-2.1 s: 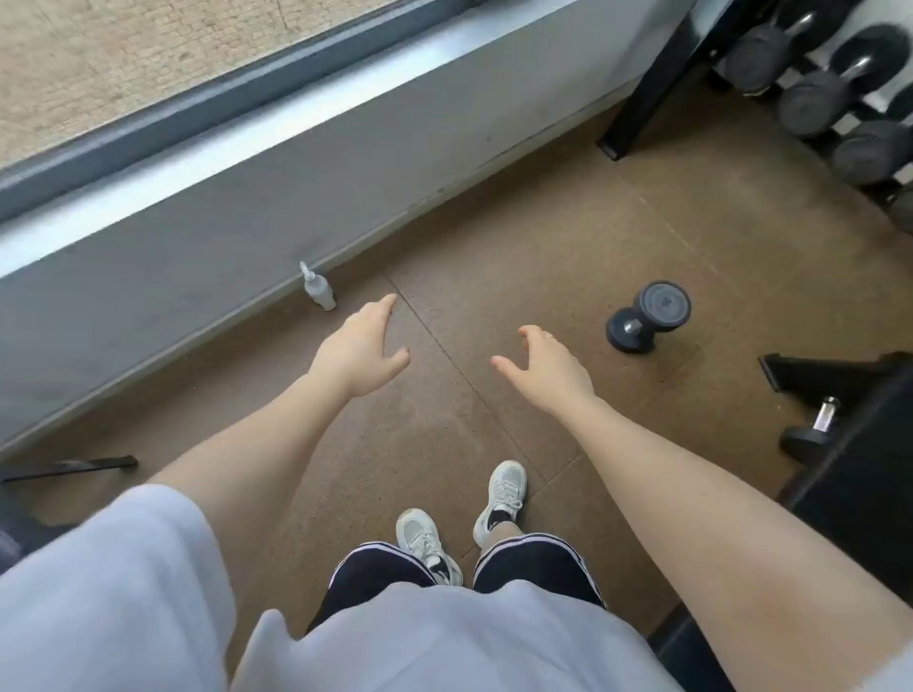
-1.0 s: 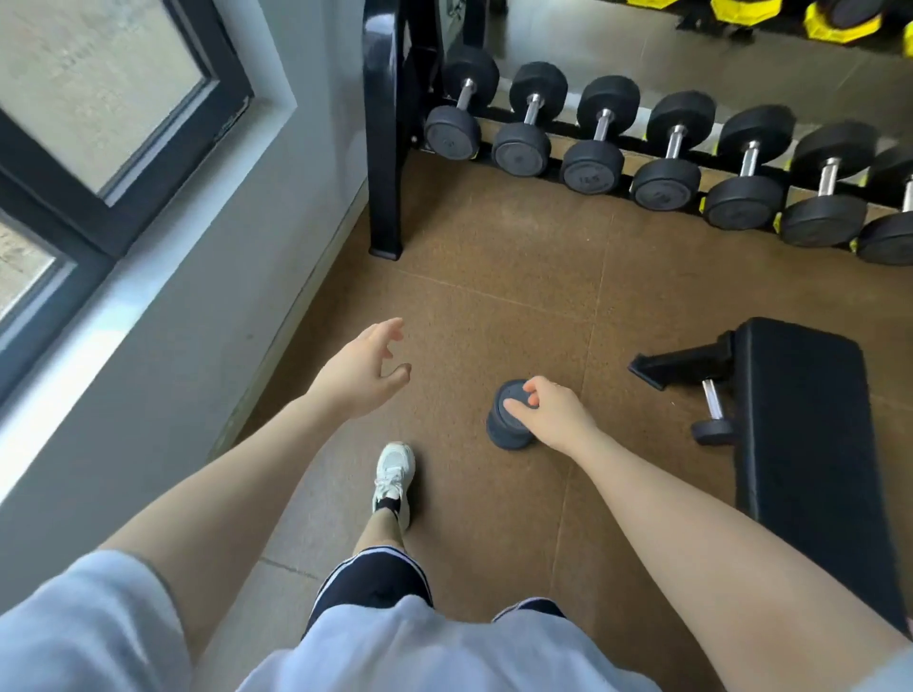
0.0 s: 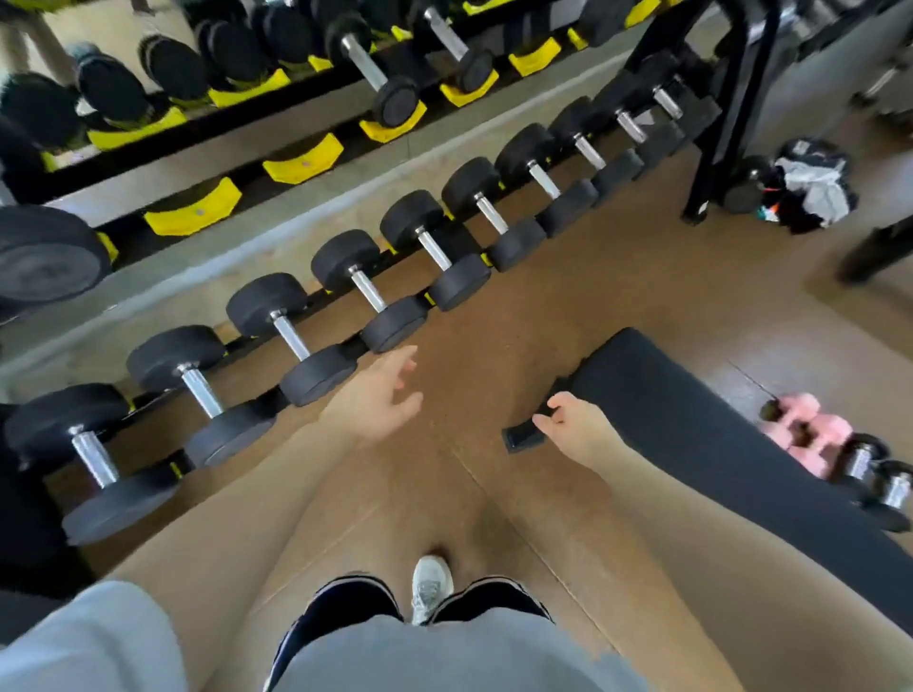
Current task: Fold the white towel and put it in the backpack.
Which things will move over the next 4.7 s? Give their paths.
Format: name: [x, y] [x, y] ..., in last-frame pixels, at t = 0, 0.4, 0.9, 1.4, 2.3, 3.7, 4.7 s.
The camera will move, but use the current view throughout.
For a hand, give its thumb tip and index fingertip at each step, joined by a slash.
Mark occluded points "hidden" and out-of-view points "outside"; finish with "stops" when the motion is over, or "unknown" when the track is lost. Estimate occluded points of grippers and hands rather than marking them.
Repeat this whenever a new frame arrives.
white towel: [807, 177] [807, 177] [807, 177] [807, 177] [807, 177] [811, 172] outside
left hand: [421, 390]/[414, 338] [481, 232]/[489, 202] [619, 151]/[634, 133] [742, 81]/[754, 68] outside [817, 166]/[813, 165] outside
right hand: [536, 414]/[551, 401] [544, 282]/[560, 285] [666, 204]/[678, 218] [774, 133]/[780, 151] outside [818, 184]/[818, 183] outside

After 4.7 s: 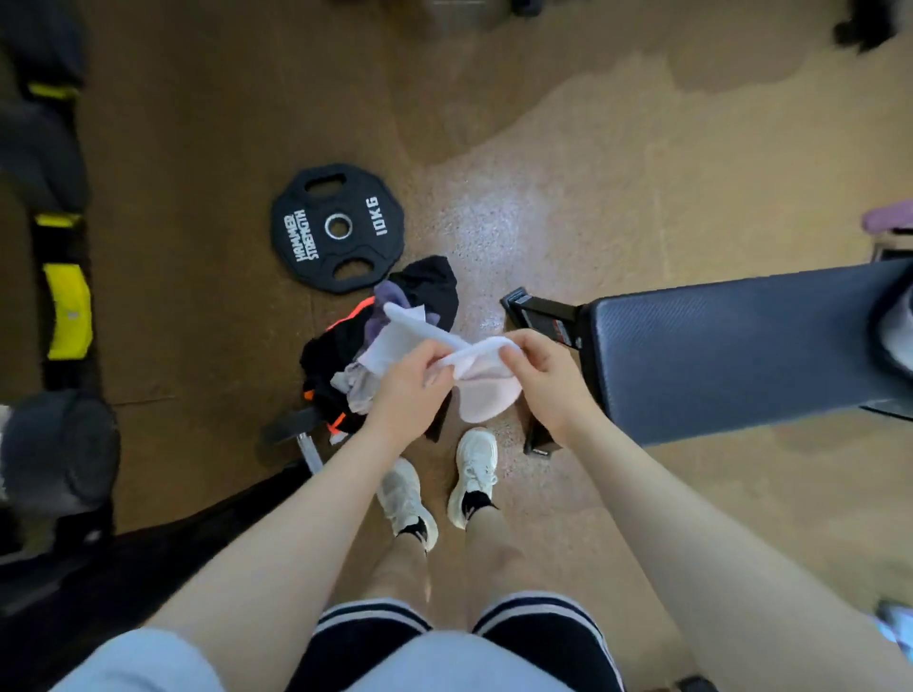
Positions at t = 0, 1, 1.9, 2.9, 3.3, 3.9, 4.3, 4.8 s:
white towel: [449, 364] [866, 348] [828, 281] [899, 300] [899, 300] [899, 300] [899, 300] [877, 313]
gray and black backpack: [897, 325] [897, 325] [897, 325] [912, 351] outside outside [887, 349] [857, 370]
left hand: [448, 362]/[455, 364] outside [912, 252]/[904, 251] outside outside outside outside [847, 297]/[858, 306]
right hand: [503, 347]/[489, 349] outside [882, 369]/[874, 366] outside outside outside outside [874, 376]/[864, 373]

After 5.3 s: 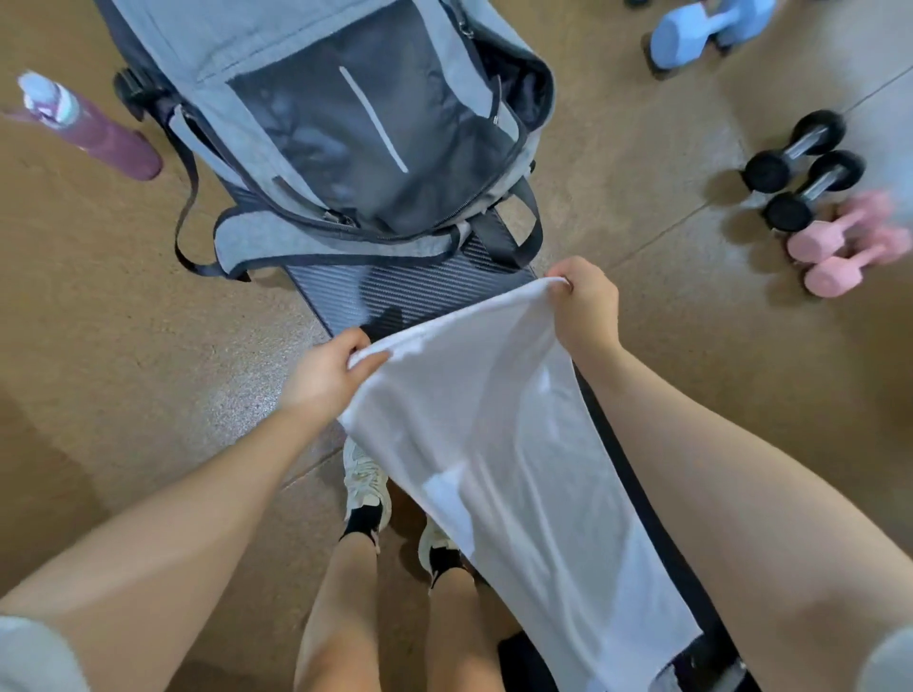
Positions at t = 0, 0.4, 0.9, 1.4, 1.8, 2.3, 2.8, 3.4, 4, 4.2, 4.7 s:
white towel: [528, 471] [498, 427] [502, 411] [577, 475] [598, 486] [572, 468] [561, 494] [490, 438] [530, 428] [579, 487] [625, 538]
left hand: [383, 349]/[366, 353] [379, 403]/[399, 360] [578, 529]/[595, 485] [612, 549]/[601, 485] [616, 548]/[630, 501] [587, 577]/[585, 495] [397, 374]/[389, 334] [383, 350]/[365, 352] [372, 273]/[353, 280] [439, 335]/[423, 346] [655, 624]/[652, 628]
right hand: [562, 289]/[547, 285] [567, 337]/[555, 324] [673, 584]/[671, 565] [711, 574]/[705, 579] [677, 591]/[690, 568] [589, 670]/[582, 635] [487, 385]/[478, 360] [478, 311]/[470, 317] [610, 187]/[595, 209] [663, 265]/[632, 278] [736, 501]/[728, 493]

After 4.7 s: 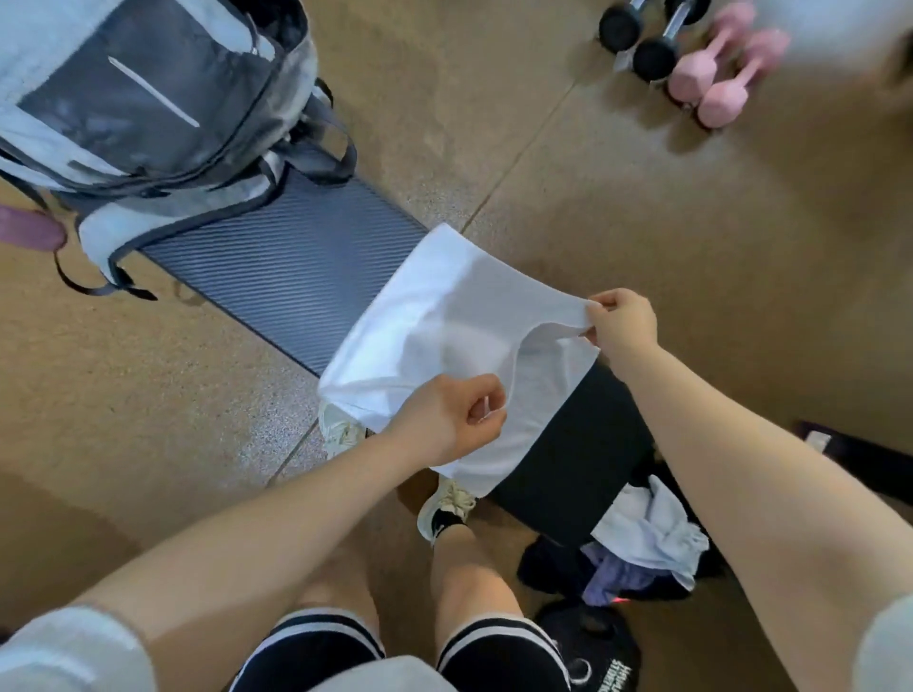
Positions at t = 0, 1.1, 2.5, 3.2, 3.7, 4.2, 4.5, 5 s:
white towel: [456, 350] [467, 371] [464, 380] [443, 407] [443, 408] [436, 415] [444, 408] [442, 400]
left hand: [501, 409]/[493, 411] [461, 246]/[464, 247] [373, 420]/[374, 403] [342, 397]/[349, 396] [358, 384]/[340, 389] [344, 392]/[334, 352] [374, 435]/[401, 346] [377, 425]/[392, 381]
right hand: [593, 303]/[589, 301] [587, 339]/[585, 334] [465, 466]/[481, 455] [478, 478]/[472, 465] [491, 472]/[495, 490] [501, 482]/[520, 493] [379, 406]/[398, 370] [482, 454]/[510, 431]

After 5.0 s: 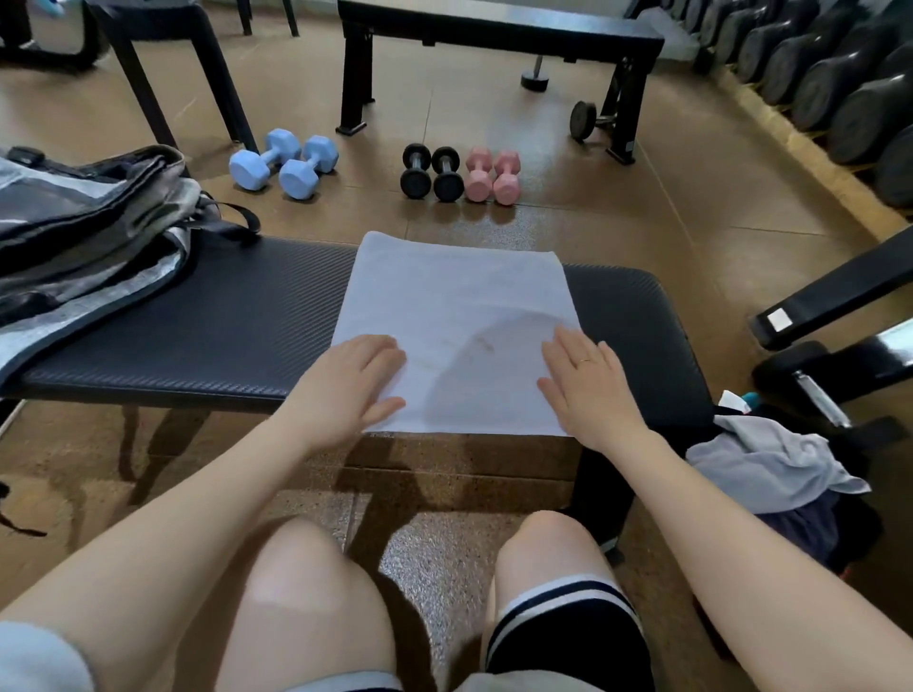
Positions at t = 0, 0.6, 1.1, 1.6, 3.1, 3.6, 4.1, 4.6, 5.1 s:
white towel: [459, 337] [458, 318] [463, 334] [468, 342] [440, 352] [438, 345] [420, 341] [416, 345] [426, 323]
left hand: [407, 401]/[397, 360] [343, 376]/[355, 360] [343, 267]/[356, 281] [364, 249]/[373, 261] [530, 319]/[514, 279] [513, 296]/[507, 276] [442, 291]/[446, 285] [375, 302]/[331, 288] [406, 263]/[383, 273]
right hand: [540, 373]/[547, 341] [564, 379]/[557, 368] [567, 301]/[565, 311] [553, 263]/[552, 275] [523, 290]/[538, 287] [531, 273]/[533, 260] [454, 286]/[452, 264] [427, 341]/[441, 268] [402, 326]/[442, 265]

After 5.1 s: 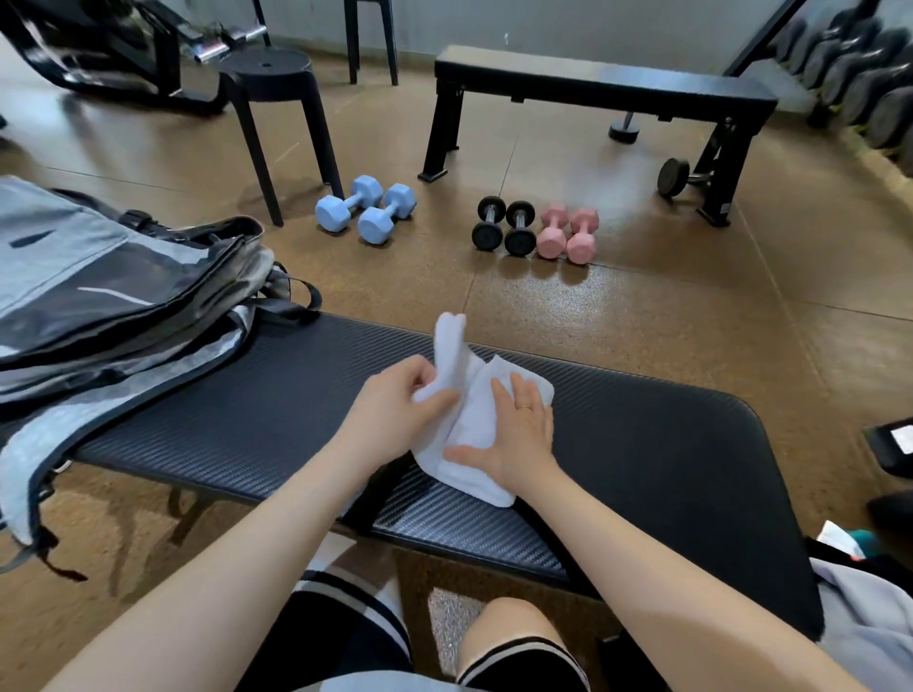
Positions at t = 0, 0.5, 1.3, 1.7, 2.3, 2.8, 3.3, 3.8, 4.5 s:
white towel: [474, 414] [476, 415] [438, 401] [326, 379] [335, 400] stops
gray and black backpack: [121, 293] [121, 293] [121, 293] [121, 293] outside outside [18, 287] [11, 287] outside
left hand: [453, 387]/[427, 396] [508, 508]/[507, 439] [458, 427]/[419, 382] [259, 333]/[263, 348] [145, 335]/[120, 323] outside outside outside [17, 251]/[8, 204]
right hand: [443, 441]/[496, 370] [491, 454]/[472, 394] [461, 387]/[457, 373] [319, 333]/[358, 345] [199, 286]/[191, 281] outside outside outside [61, 209]/[52, 203]

